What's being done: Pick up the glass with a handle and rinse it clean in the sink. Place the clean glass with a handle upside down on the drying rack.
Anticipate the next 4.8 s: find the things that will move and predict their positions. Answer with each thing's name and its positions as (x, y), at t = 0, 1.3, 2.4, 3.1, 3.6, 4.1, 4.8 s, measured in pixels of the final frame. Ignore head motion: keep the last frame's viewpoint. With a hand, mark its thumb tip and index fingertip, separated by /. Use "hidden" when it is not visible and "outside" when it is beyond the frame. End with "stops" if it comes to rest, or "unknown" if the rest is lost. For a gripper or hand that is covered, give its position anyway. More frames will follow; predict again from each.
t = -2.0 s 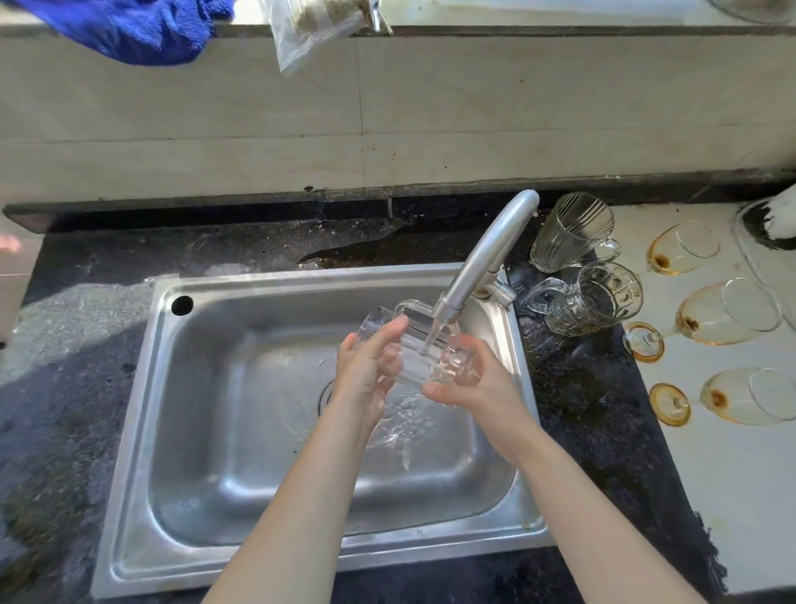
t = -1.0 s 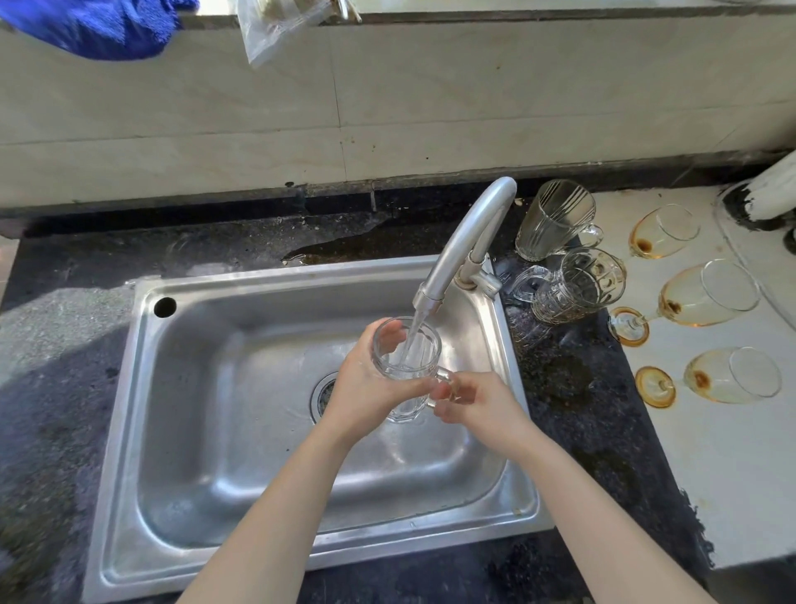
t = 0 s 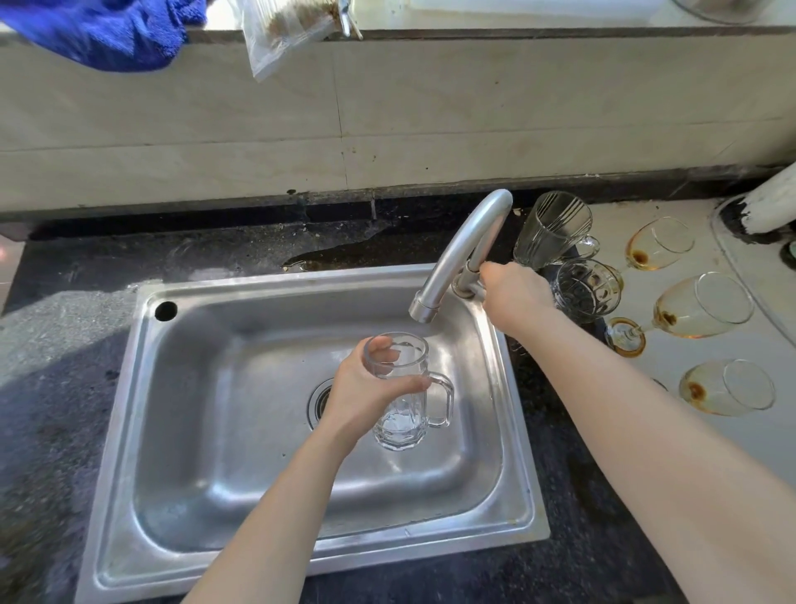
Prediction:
clear paneled glass mug: (399, 389) (404, 417) outside hidden hidden hidden hidden
left hand: (431, 385)/(396, 344) (374, 384)/(402, 414) (616, 562)/(591, 565) unknown
right hand: (498, 285)/(492, 274) (377, 431)/(440, 402) outside/(727, 578) unknown

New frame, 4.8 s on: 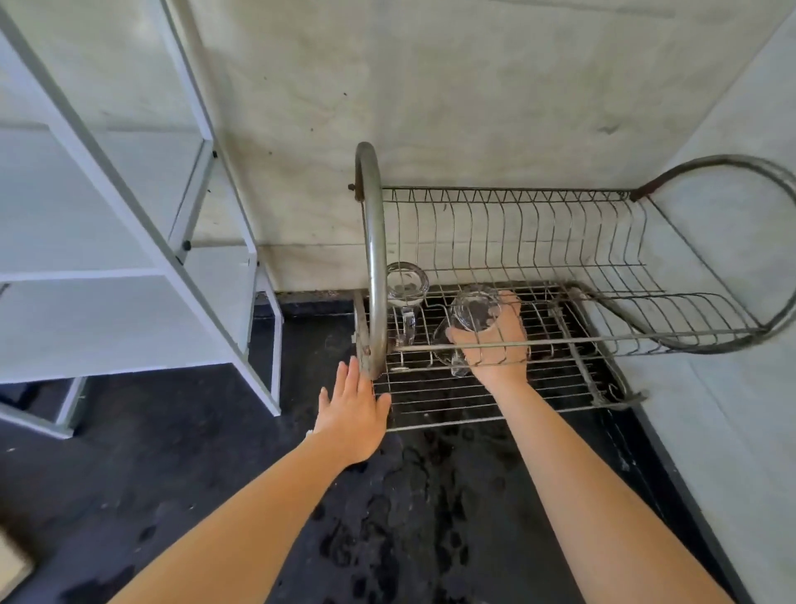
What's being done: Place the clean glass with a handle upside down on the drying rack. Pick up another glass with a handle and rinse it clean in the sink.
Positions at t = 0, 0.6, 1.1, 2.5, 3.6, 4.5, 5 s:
clear paneled glass mug: (470, 329) (467, 313) (465, 301) hidden hidden hidden hidden

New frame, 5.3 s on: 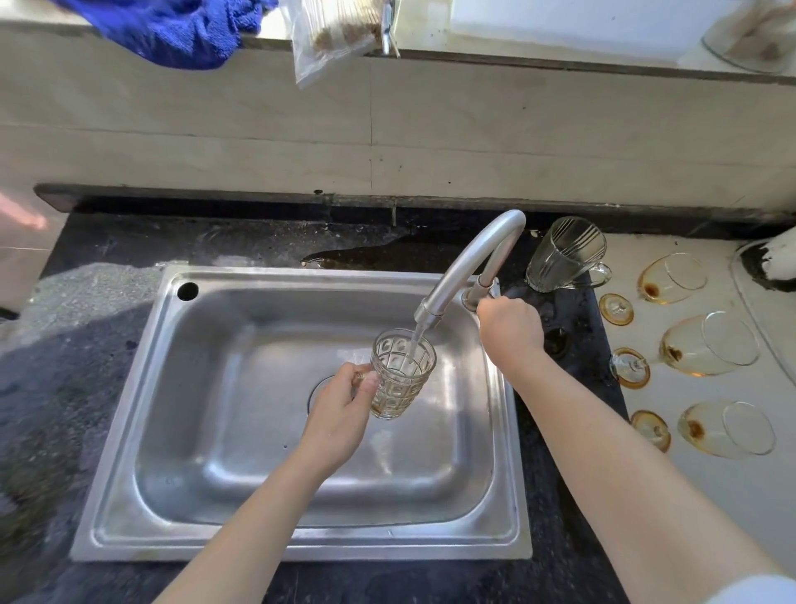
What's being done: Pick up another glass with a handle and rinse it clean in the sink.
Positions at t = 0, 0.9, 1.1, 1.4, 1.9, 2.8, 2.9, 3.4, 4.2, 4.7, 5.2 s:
grid-patterned glass mug: (399, 371) (376, 374) (392, 383) (394, 389) (387, 367) (387, 365) (389, 361) (400, 337) (397, 358) (395, 358) (409, 378)
left hand: (372, 370)/(377, 379) (355, 374)/(358, 383) (371, 394)/(379, 394) (373, 394)/(375, 407) (366, 358)/(371, 381) (359, 346)/(373, 384) (355, 346)/(362, 373) (372, 339)/(392, 345) (399, 354)/(401, 352) (379, 371)/(389, 336) (376, 321)/(382, 354)
right hand: (501, 315)/(489, 311) (409, 354)/(387, 357) (429, 362)/(404, 365) (433, 364)/(414, 383) (417, 343)/(406, 371) (382, 304)/(388, 328) (389, 303)/(391, 344) (425, 316)/(400, 334) (428, 324)/(424, 335) (412, 312)/(422, 319) (404, 337)/(436, 321)

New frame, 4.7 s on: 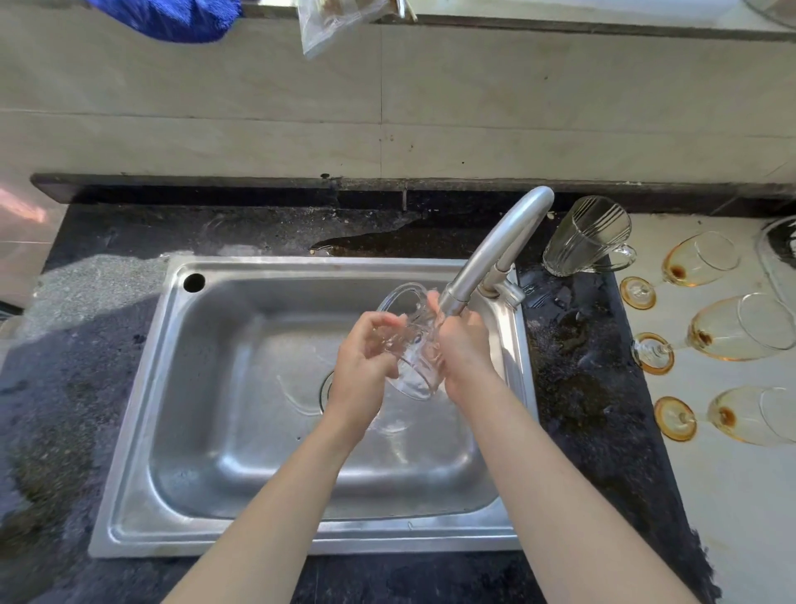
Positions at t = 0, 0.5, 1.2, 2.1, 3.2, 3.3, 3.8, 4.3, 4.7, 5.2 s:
grid-patterned glass mug: (417, 349) (433, 370) (402, 374) (414, 363) (460, 362) (465, 367) (426, 359) (407, 354) (411, 383) (412, 372)
left hand: (397, 362)/(407, 325) (392, 309)/(400, 344) (377, 302)/(369, 353) (390, 296)/(384, 328) (430, 316)/(440, 308) (433, 326)/(452, 304) (400, 316)/(412, 340) (367, 298)/(381, 331) (370, 330)/(388, 357) (384, 350)/(401, 362)
right hand: (428, 300)/(438, 306) (422, 326)/(453, 309) (421, 297)/(415, 328) (414, 295)/(416, 324) (457, 335)/(444, 338) (465, 337)/(448, 342) (444, 304)/(441, 303) (408, 287)/(438, 287) (420, 309)/(410, 331) (448, 324)/(430, 330)

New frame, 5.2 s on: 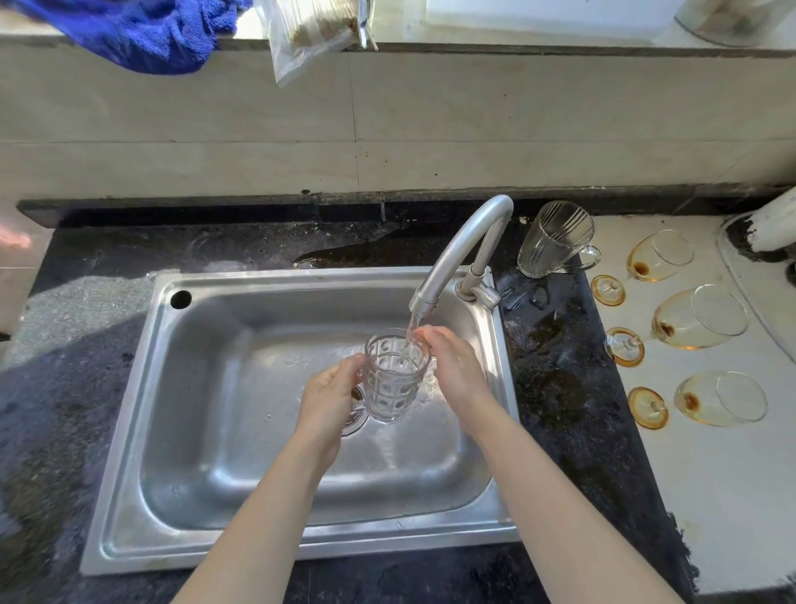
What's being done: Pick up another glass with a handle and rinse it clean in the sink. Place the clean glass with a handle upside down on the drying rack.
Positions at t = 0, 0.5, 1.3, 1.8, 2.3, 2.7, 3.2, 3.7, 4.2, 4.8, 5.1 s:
grid-patterned glass mug: (393, 375) (407, 374) (428, 365) (431, 423) (378, 499) (479, 591) outside hidden hidden hidden hidden
left hand: (365, 355)/(382, 366) (381, 350)/(385, 359) (402, 387)/(393, 397) (398, 400)/(410, 410) (370, 404)/(384, 416) (447, 435)/(459, 452) outside unknown
right hand: (426, 327)/(409, 334) (487, 298)/(491, 292) (419, 342)/(453, 330) (414, 373)/(456, 356) (384, 419)/(437, 398) (475, 504)/(531, 467) outside unknown

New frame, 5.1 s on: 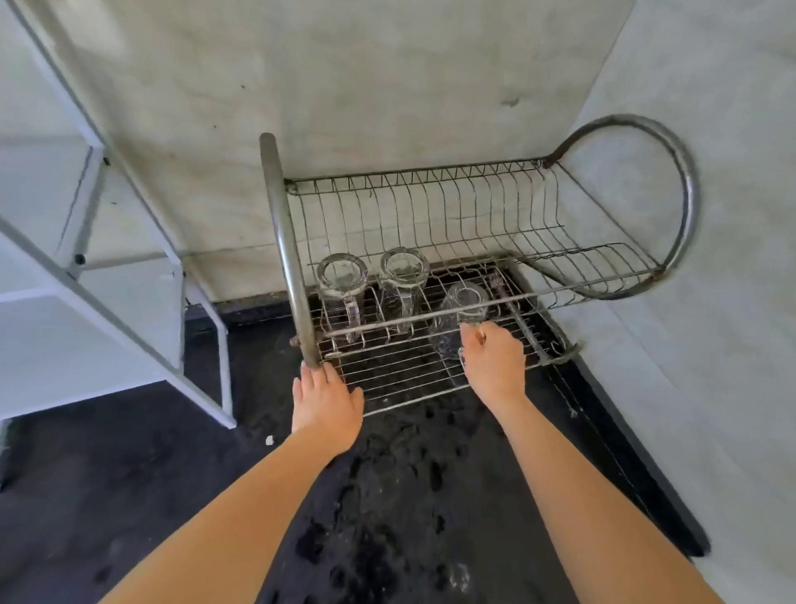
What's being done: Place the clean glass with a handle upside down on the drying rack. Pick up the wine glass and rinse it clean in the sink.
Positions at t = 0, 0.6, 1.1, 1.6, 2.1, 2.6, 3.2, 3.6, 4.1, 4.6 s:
grid-patterned glass mug: (458, 319) (449, 284) (452, 285) (445, 306) hidden hidden hidden hidden hidden hidden
left hand: (356, 382)/(321, 356) (355, 378)/(322, 355) (356, 379)/(327, 357) (245, 479)/(233, 448) outside unknown
right hand: (467, 321)/(468, 350) (458, 288)/(463, 309) (456, 313)/(473, 315) (316, 448)/(325, 439) outside unknown

